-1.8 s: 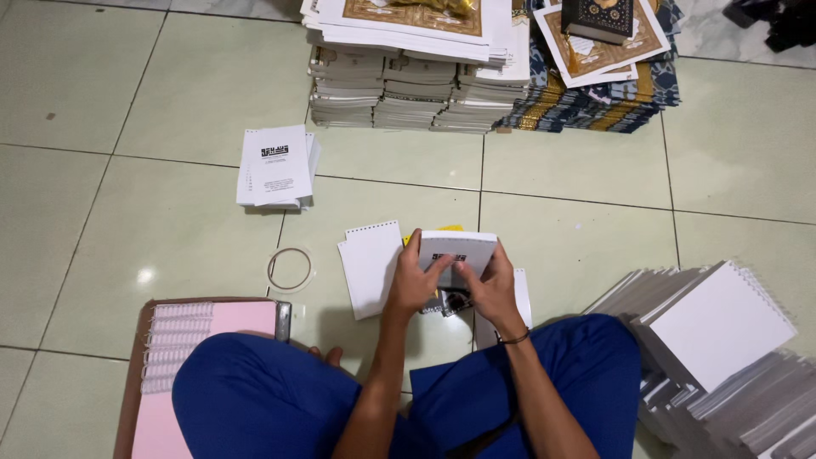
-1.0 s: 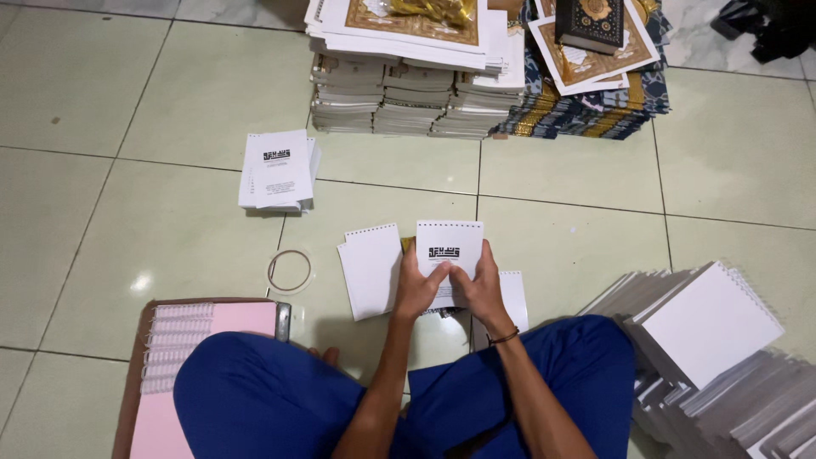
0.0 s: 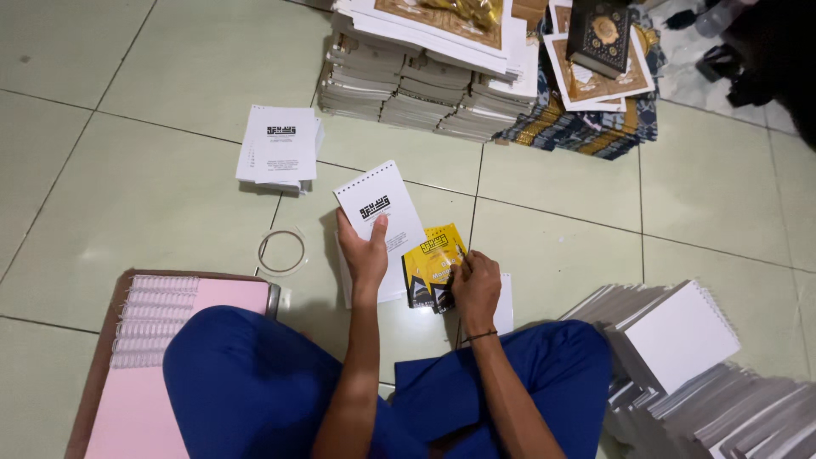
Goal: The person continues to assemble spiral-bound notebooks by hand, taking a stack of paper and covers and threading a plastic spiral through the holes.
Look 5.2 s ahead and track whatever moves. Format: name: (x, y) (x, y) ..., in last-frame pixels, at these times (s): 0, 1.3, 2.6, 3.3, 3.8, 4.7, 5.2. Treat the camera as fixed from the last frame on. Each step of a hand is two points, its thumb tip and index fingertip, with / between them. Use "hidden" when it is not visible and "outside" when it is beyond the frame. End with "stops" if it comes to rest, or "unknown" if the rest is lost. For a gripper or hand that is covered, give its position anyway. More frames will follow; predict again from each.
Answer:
stack of punched white pages: (381, 217) (414, 234) (278, 204) (325, 224) (412, 252) (461, 266) (460, 268)
yellow printed cover: (435, 266) (528, 213) (145, 216) (227, 304) (466, 321) hidden hidden
plain white cover sheet: (389, 280) (389, 280) (338, 266) (395, 332) (505, 293) (517, 292) (506, 291)
left hand: (387, 224)/(365, 213) (428, 245)/(412, 229) (290, 214)/(239, 214) (334, 221)/(290, 219) (431, 256)/(414, 238) (457, 262)/(451, 263) (455, 263)/(455, 265)
right hand: (455, 275)/(469, 265) (477, 239)/(473, 259) (393, 264)/(401, 263) (446, 287)/(449, 312) (491, 266)/(486, 279) (459, 288)/(472, 266) (457, 285)/(465, 270)

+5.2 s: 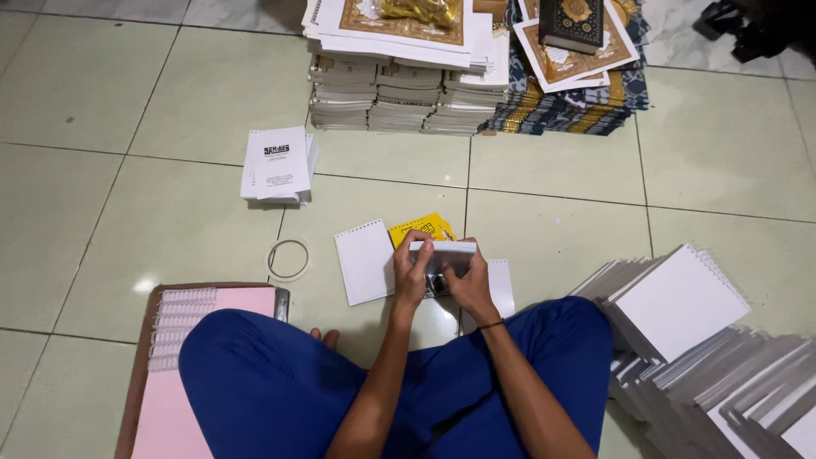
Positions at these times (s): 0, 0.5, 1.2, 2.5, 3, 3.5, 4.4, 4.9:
stack of punched white pages: (442, 255) (440, 265) (400, 308) outside outside outside (339, 264) (357, 285)
plain white cover sheet: (442, 261) (440, 268) (394, 316) outside outside outside (340, 260) (356, 283)
white binding spiral: hidden hidden hidden hidden (70, 418) (215, 291) (395, 211) (438, 300)
left hand: (431, 249)/(435, 252) (442, 267)/(426, 244) (395, 312)/(368, 280) outside unknown
right hand: (446, 273)/(451, 257) (445, 282)/(453, 258) (403, 319)/(411, 297) (199, 390)/(196, 389) (79, 444)/(95, 446) (278, 330)/(326, 349) (413, 225)/(416, 221) (443, 317)/(444, 302)

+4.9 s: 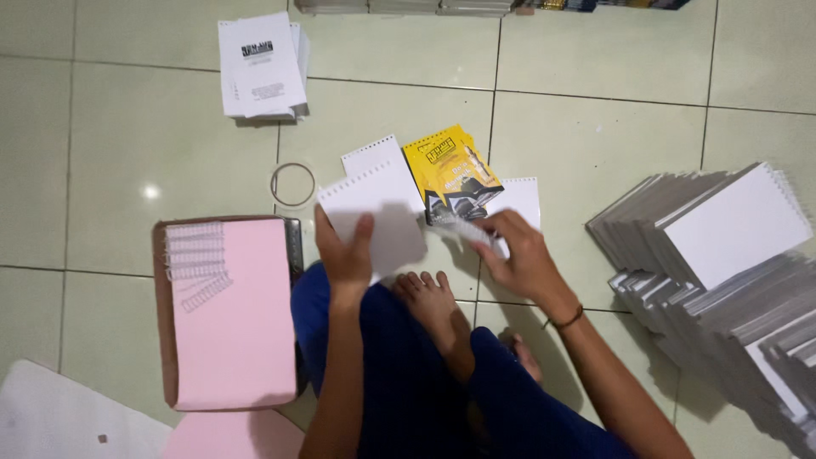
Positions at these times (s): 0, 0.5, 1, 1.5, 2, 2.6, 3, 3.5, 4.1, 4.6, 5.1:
stack of punched white pages: (376, 219) (365, 221) (392, 212) (375, 198) (368, 195) (378, 196) stops
plain white cover sheet: (376, 219) (365, 221) (392, 212) (375, 198) (368, 195) (378, 196) stops
white binding spiral: (467, 231) (434, 266) (434, 263) (433, 249) (456, 263) (420, 275) (422, 276) (420, 276) (425, 256) (433, 250) (447, 251)
left hand: (372, 219)/(339, 204) (361, 225)/(324, 210) (393, 220)/(369, 204) (379, 204)/(357, 194) (372, 204)/(341, 190) (378, 205)/(352, 191) stops
right hand: (474, 251)/(476, 235) (468, 271)/(465, 255) (454, 281)/(452, 271) (473, 272)/(471, 262) (404, 313)/(399, 308) (444, 286)/(440, 272) (444, 283)/(448, 284) (427, 282)/(427, 272) (441, 267)/(441, 264) (440, 275)/(443, 264) (455, 273)/(457, 260)

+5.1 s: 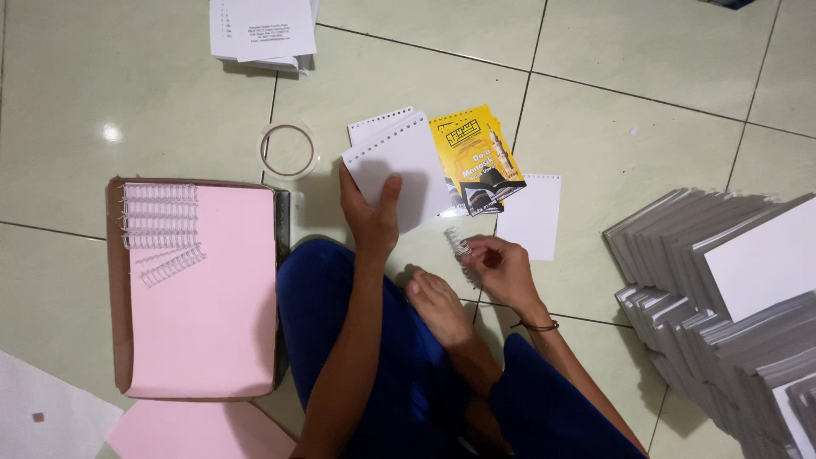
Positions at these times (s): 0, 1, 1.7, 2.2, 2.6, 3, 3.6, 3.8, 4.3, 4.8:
white binding spiral: (458, 245) (476, 248) (476, 247) (478, 250) (477, 237) (487, 258) (533, 265) (455, 245) stops
left hand: (401, 182)/(373, 169) (402, 185)/(371, 166) (402, 184)/(374, 168) (403, 185)/(375, 170) (403, 184)/(375, 169) (406, 190)/(382, 168) (413, 190)/(382, 170) (393, 183)/(352, 163) (397, 182)/(359, 164) (398, 182)/(362, 163)
right hand: (463, 269)/(466, 255) (470, 264)/(483, 256) (470, 265)/(485, 261) (468, 267)/(484, 254) (483, 261)/(488, 247) (490, 256)/(488, 250) (518, 273)/(539, 259) (460, 280)/(474, 254) (472, 275)/(479, 274) (402, 291)/(414, 319)

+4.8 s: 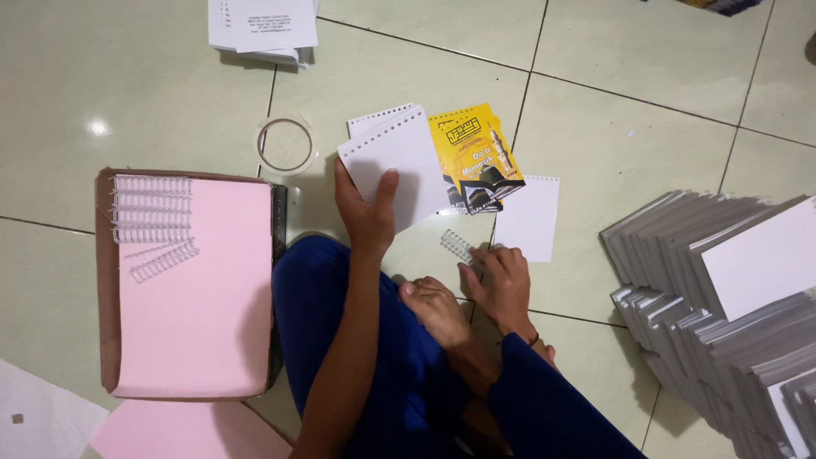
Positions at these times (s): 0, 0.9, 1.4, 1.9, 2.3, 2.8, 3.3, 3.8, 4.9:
stack of punched white pages: (393, 170) (390, 172) (388, 169) (388, 169) (445, 208) (489, 248) (484, 249) (488, 252) (501, 266)
plain white cover sheet: (393, 170) (390, 172) (388, 169) (388, 169) (445, 208) (489, 248) (484, 249) (488, 252) (501, 266)
white binding spiral: (459, 247) (497, 275) (458, 261) (467, 256) (530, 251) (512, 201) (505, 199) (518, 207) (530, 237)
left hand: (401, 178)/(365, 159) (398, 178)/(359, 160) (396, 172)/(346, 155) (394, 173)/(355, 154) (451, 207)/(409, 169) (495, 245)/(467, 201) (492, 248)/(472, 205) (491, 254)/(478, 209) (503, 270)/(506, 218)
right hand: (401, 288)/(413, 317) (513, 279)/(519, 281) (492, 273)/(499, 262) (478, 282)/(482, 267) (545, 259)/(521, 236) (515, 222)/(510, 198) (509, 216)/(502, 198) (514, 221)/(510, 210) (501, 225)/(504, 232)

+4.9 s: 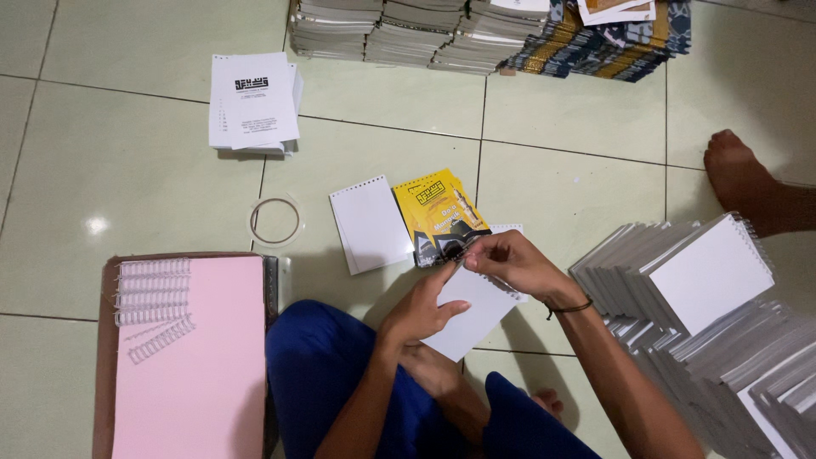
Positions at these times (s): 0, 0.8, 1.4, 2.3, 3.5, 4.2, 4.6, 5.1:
stack of punched white pages: (472, 306) (468, 304) (462, 303) (459, 322) (445, 321) (450, 325) (444, 320) (446, 317)
plain white cover sheet: (472, 306) (468, 304) (462, 303) hidden (445, 317) (449, 321) (444, 317) (446, 314)
white binding spiral: (491, 277) (480, 269) (469, 261) (467, 320) (448, 338) (462, 339) (456, 334) (465, 330)
left hand: (473, 310)/(470, 264) (468, 309)/(464, 267) (463, 308)/(457, 268) (452, 321)/(479, 309) (438, 334)/(474, 326) (433, 338)/(473, 329) (440, 327)/(471, 326) (441, 326)/(471, 323)
right hand: (466, 269)/(469, 276) (468, 268)/(467, 272) (472, 274)/(472, 273) (465, 337)/(484, 330) (463, 342)/(469, 341) (484, 337)/(493, 338) (475, 337)/(478, 332) (482, 331)/(486, 323)

